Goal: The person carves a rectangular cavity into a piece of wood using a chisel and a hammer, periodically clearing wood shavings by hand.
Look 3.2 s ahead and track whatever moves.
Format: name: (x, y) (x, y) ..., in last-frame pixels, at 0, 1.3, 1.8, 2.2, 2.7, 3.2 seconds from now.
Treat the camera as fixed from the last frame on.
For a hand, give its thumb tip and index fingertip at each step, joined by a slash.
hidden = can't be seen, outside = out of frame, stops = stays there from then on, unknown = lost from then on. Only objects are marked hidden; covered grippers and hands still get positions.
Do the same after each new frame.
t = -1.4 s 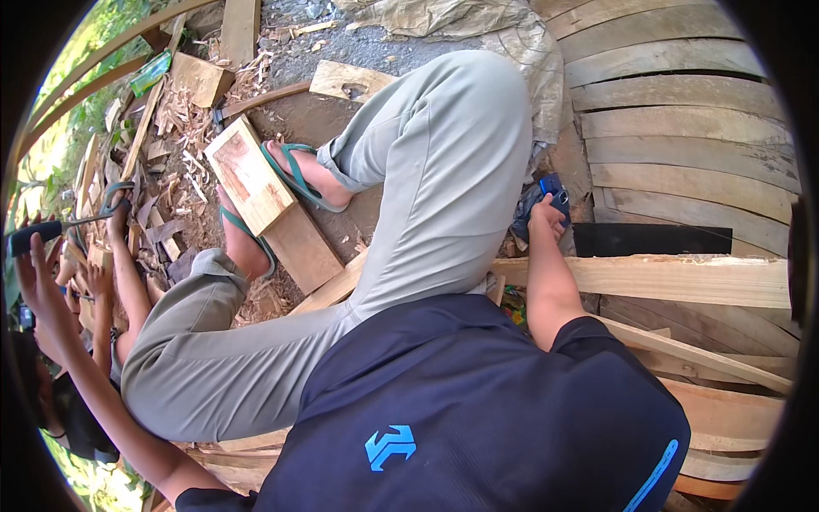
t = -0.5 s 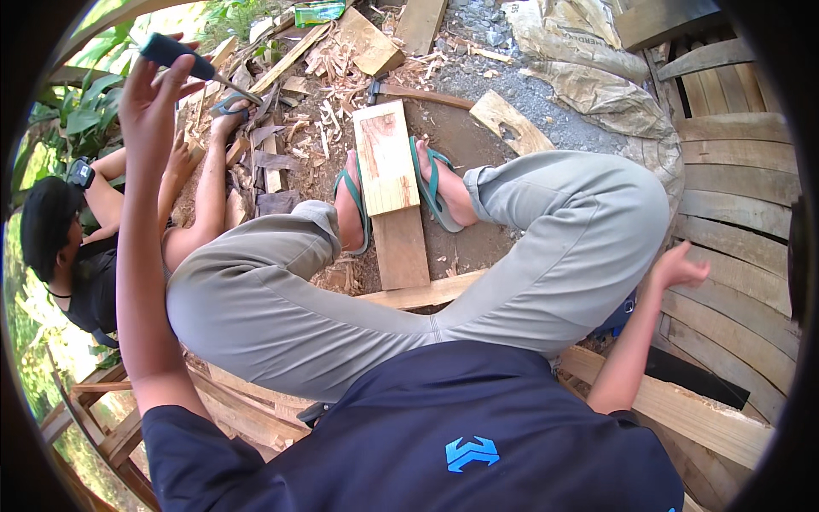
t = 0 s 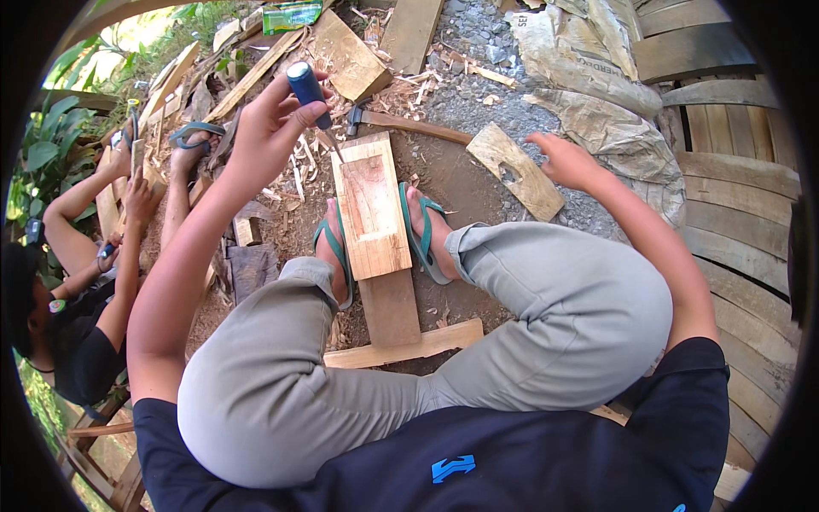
small flat wooden board with a knot hole: (514, 173) hidden (428, 294) (430, 309) (414, 307) (420, 313)
left hand: (319, 106)/(320, 76) (256, 146)/(251, 128) unknown

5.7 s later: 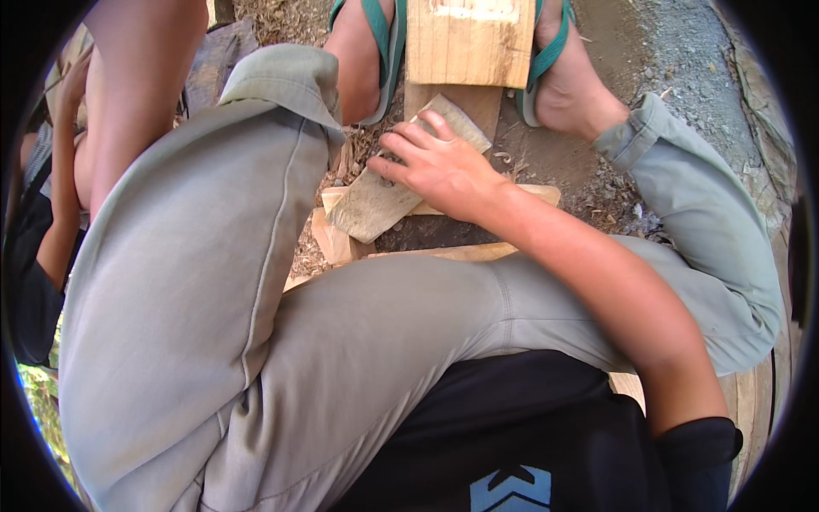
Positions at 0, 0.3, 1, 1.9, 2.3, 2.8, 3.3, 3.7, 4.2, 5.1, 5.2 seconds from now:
small flat wooden board with a knot hole: (399, 179) (404, 173) (419, 176) stops
right hand: (416, 175)/(377, 158) (410, 178)/(375, 162) outside unknown

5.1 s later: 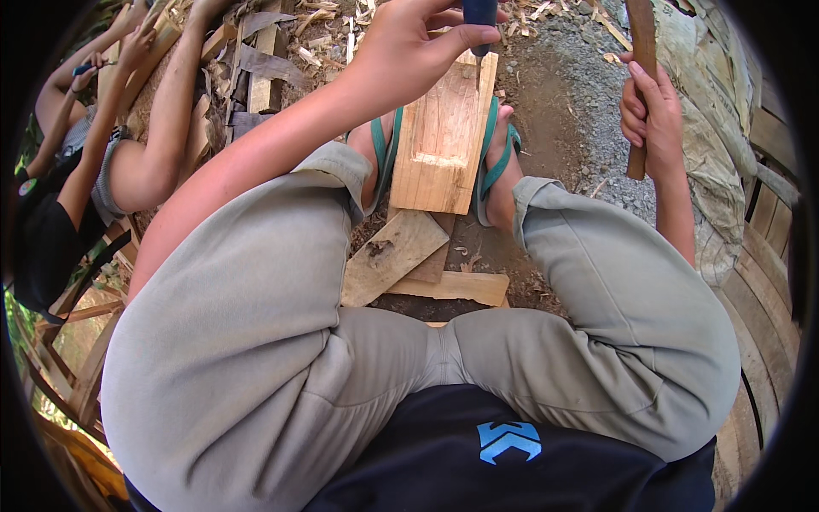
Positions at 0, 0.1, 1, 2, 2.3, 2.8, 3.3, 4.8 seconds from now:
blue-handled chisel: (480, 38) (485, 39) (530, 51) (556, 42) (555, 51) (555, 53) (555, 56) (536, 57)
claw hammer with wooden handle: (642, 45) (648, 43) (709, 57) (741, 159) (717, 146) (709, 145) (700, 144) (659, 139)
left hand: (486, 34)/outside (489, 35)/(500, 1) (548, 83)/(558, 30) (566, 77)/(579, 29) (560, 85)/(579, 40) (561, 84)/(580, 38) (562, 87)/(580, 41) (539, 90)/(559, 42)
right hand: (635, 66)/(620, 57) (642, 65)/(625, 54) (734, 106)/(695, 80) (763, 206)/(747, 169) (749, 200)/(734, 160) unknown

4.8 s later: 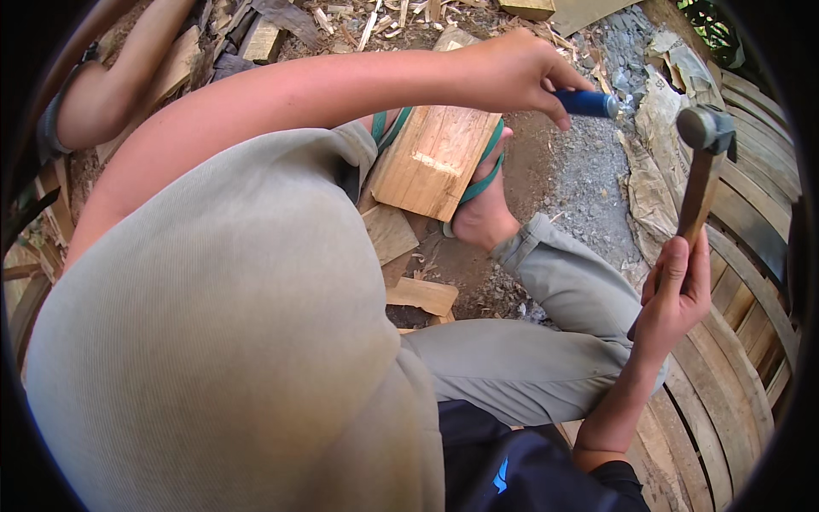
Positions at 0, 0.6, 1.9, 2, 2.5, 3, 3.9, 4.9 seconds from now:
blue-handled chisel: (572, 102) (584, 79) (580, 98) (583, 104) (580, 106) (583, 110) stops
claw hammer with wooden handle: (694, 211) (683, 209) (683, 207) (682, 210) (675, 206) (672, 215) (699, 234) (696, 227)
left hand: (566, 130)/(594, 97) (585, 107)/(604, 69) (580, 128)/(609, 95) (580, 132)/(609, 99) (576, 136)/(607, 102) stops
right hand: (676, 239)/(685, 212) (673, 233)/(672, 210) (674, 241)/(677, 208) (672, 246)/(679, 211) (660, 244)/(680, 212) (655, 257)/(681, 226) stops

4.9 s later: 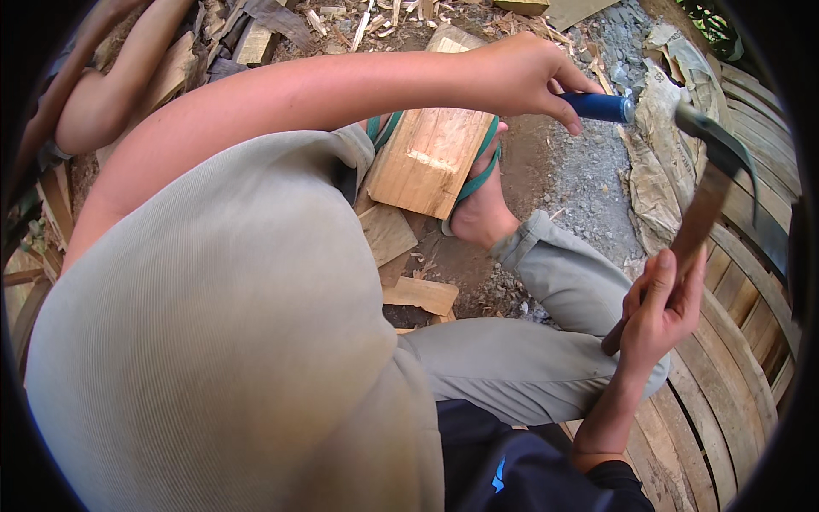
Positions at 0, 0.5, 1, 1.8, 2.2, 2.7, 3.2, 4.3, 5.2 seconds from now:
claw hammer with wooden handle: (697, 220) (681, 217) (665, 210) (681, 210) (665, 206) (666, 203) (668, 200) (713, 216) (663, 195)
left hand: (574, 132)/(600, 99) (578, 135)/(605, 101) (574, 131)/(600, 97) (574, 132)/(597, 97) (573, 131)/(595, 96) (572, 127)/(592, 91) (569, 125)/(583, 89) (567, 120)/(586, 92) (570, 123)/(589, 94)
right hand: (662, 250)/(685, 222) (658, 249)/(681, 221) (656, 246)/(679, 218) (655, 246)/(675, 219) (649, 244)/(672, 214) (657, 242)/(678, 211) (653, 233)/(671, 204) (667, 238)/(685, 207) (650, 230)/(667, 201)

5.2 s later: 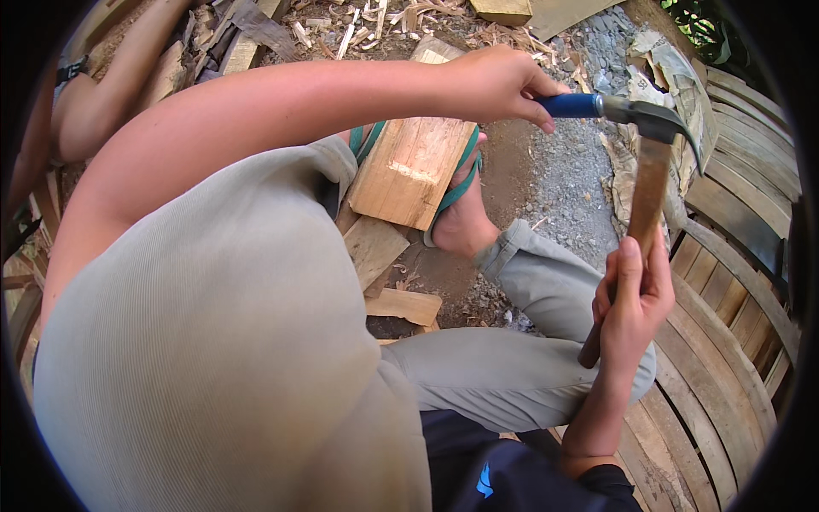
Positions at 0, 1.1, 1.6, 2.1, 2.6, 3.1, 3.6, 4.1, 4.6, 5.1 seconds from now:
blue-handled chisel: (553, 106) (492, 56) outside (531, 61) (531, 75) (526, 75) (527, 79) (531, 88) (541, 95) (548, 98)
claw hammer with wooden handle: (645, 205) (700, 257) (696, 244) (683, 234) (681, 234) (677, 235) (675, 234) (635, 207) (650, 206) (663, 211)
left hand: (552, 135)/(572, 106) (493, 64)/(502, 54) (531, 13)/outside (529, 76)/(555, 59) (528, 88)/(552, 73) (521, 89)/(545, 74) (520, 93)/(543, 78) (520, 102)/(541, 85) (533, 110)/(557, 86) (541, 122)/(563, 92)
right hand: (632, 240)/(649, 210) (702, 273)/(691, 236) (698, 254)/(681, 229) (684, 247)/(669, 217) (683, 247)/(666, 217) (679, 247)/(663, 218) (676, 245)/(661, 215) (626, 246)/(658, 206) (629, 246)/(655, 213) (632, 244)/(656, 210)

